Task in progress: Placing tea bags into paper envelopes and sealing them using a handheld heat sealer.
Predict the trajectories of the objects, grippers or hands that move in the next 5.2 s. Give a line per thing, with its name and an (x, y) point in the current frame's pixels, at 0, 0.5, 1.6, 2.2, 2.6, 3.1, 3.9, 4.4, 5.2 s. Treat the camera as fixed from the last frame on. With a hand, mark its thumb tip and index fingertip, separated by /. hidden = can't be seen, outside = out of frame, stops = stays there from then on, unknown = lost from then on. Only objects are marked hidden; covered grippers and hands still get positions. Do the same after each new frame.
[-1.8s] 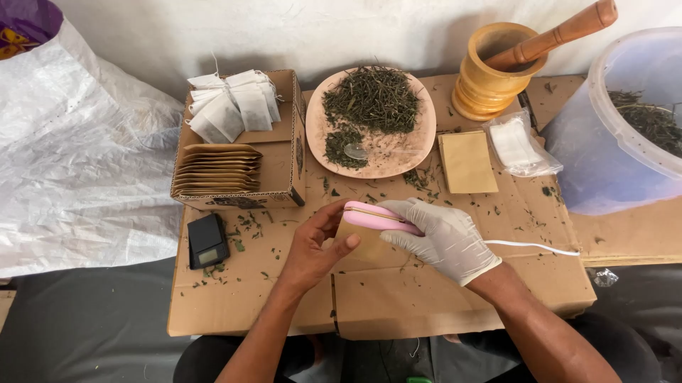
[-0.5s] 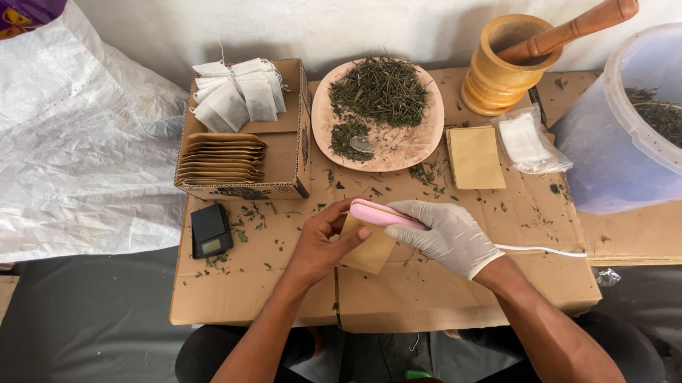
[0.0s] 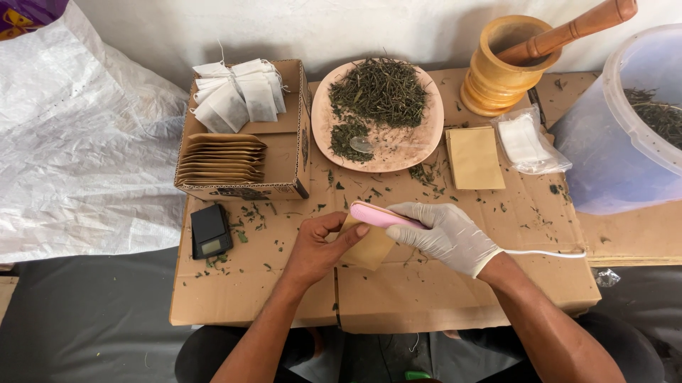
left hand: (361, 229)/(360, 228) (362, 230)/(359, 236) (363, 227)/(361, 233) (361, 226)/(361, 229) (360, 226)/(360, 228) (368, 222)/(366, 198) (368, 225)/(367, 218) stops

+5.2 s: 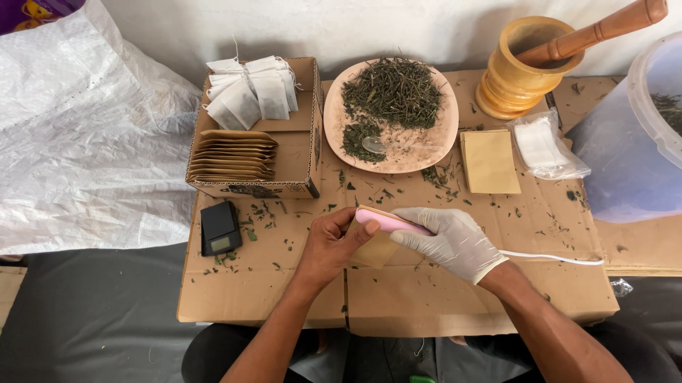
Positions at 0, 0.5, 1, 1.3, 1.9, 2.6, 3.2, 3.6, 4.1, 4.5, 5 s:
pink handheld heat sealer: (396, 223) (402, 216) (414, 201) (414, 203) (414, 200) (418, 205) (416, 210) stops
brown paper envelope: (376, 239) (376, 234) (382, 223) (381, 220) (384, 223) (381, 220) (381, 218) (384, 220) stops
left hand: (377, 224)/(377, 215) (379, 221)/(377, 200) (377, 223)/(380, 217) (378, 225)/(381, 218) (383, 235)/(383, 221) (378, 237)/(379, 226) (382, 236)/(381, 220) (382, 234)/(381, 222) (379, 239)/(379, 230) stops
right hand: (391, 239)/(392, 213) (393, 233)/(396, 206) (401, 213)/(410, 184) (411, 214)/(417, 187) (416, 210)/(418, 186) (406, 220)/(411, 192) (417, 223)/(413, 200) (417, 226)/(405, 206) stops

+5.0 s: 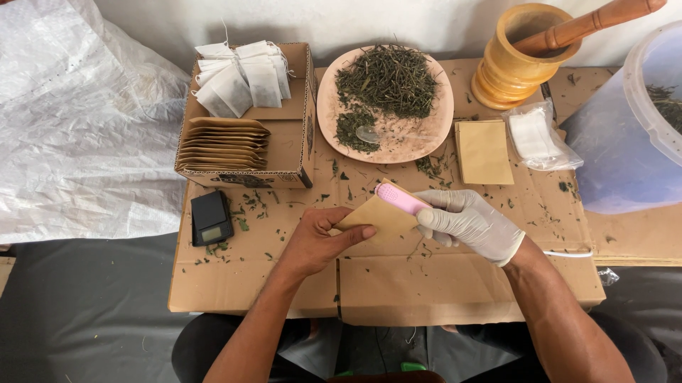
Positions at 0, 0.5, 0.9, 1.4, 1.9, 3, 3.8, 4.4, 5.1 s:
pink handheld heat sealer: (411, 203) (413, 201) (412, 198) (411, 198) (411, 196) (407, 200) (400, 208) (387, 203) (412, 199)
brown paper envelope: (379, 214) (380, 214) (379, 215) (378, 214) (378, 214) (375, 219) (370, 227) (369, 218) (322, 176)
left hand: (373, 231)/(372, 223) (372, 232)/(373, 222) (371, 232)/(372, 222) (376, 230)/(376, 215) (375, 231)/(375, 214) (379, 234)/(377, 222) (373, 237)/(374, 228) (345, 210)/(359, 215) (295, 183)/(309, 181)
right hand: (413, 213)/(399, 197) (414, 211)/(401, 193) (414, 210)/(404, 190) (409, 212)/(405, 186) (408, 209)/(410, 182) (398, 209)/(403, 184) (394, 216)/(400, 190) (380, 216)/(389, 184) (413, 215)/(412, 180)

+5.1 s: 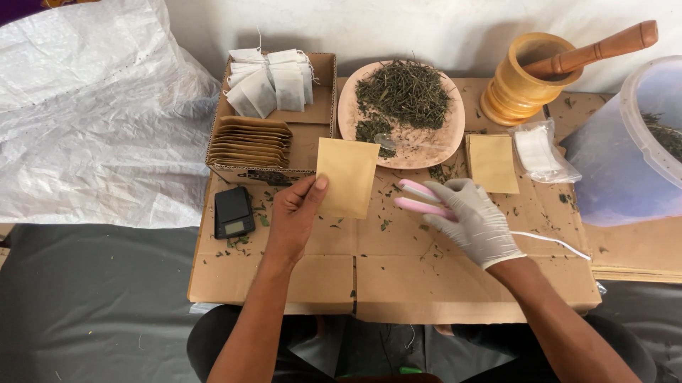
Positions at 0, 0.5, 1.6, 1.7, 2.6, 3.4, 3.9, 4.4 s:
pink handheld heat sealer: (432, 202) (424, 210) (432, 216) stops
brown paper envelope: (345, 178) (354, 176) (385, 183) (389, 191) (348, 129) (276, 101) (270, 114) (272, 116)
left hand: (320, 183)/(332, 182) (326, 187)/(337, 186) (360, 195)/(326, 158) (368, 198)/(362, 162) (312, 125)/(333, 112) (249, 90)/(254, 97) (246, 105)/(253, 105) (254, 114)/(260, 114)
right hand: (427, 218)/(427, 186) (416, 227)/(417, 196) (415, 196)/(420, 192) (418, 201)/(424, 196) (471, 194)/(466, 170) (545, 196)/(536, 187) stops

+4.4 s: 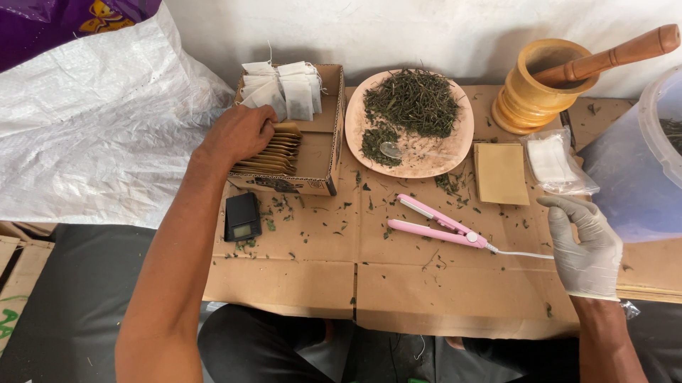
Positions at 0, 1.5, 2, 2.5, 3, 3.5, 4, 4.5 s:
white tea bag: (265, 99) (273, 85) (289, 77) (429, 163) (466, 220) (443, 219) (436, 217) (437, 224)
left hand: (266, 123)/(272, 123) (273, 92)/(276, 99) (283, 69)/(276, 82) (407, 165)/(406, 169) (457, 221)/(448, 205) (418, 221)/(412, 208) (416, 224)/(415, 220) (423, 231)/(424, 221)
right hand: (556, 208)/(545, 201) (542, 211)/(533, 203) (544, 212)/(535, 205) (437, 222)/(457, 166) (430, 216)/(430, 191) (428, 215)/(432, 203) (423, 218)/(429, 205) (433, 210)/(436, 205)

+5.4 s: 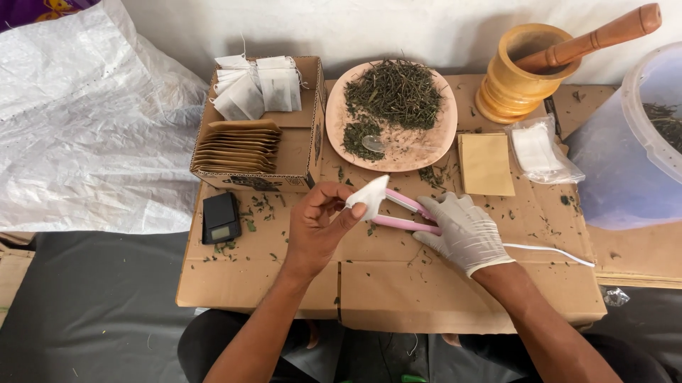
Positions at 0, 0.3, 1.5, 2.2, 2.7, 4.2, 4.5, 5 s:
white tea bag: (368, 198) (366, 203) (399, 223) (397, 228) (397, 233) (397, 227) stops
left hand: (364, 208)/(354, 197) (362, 205)/(355, 195) (384, 225)/(384, 213) (384, 226)/(387, 211) (385, 228)/(388, 212) (391, 230)/(388, 209) (387, 225)/(385, 210) (392, 228)/(389, 212)
right hand: (419, 238)/(421, 205) (419, 231)/(428, 203) (418, 244)/(416, 212) (417, 241)/(417, 211) (418, 241)/(416, 208) (406, 244)/(406, 212) (404, 242)/(402, 212) (408, 241)/(407, 217)

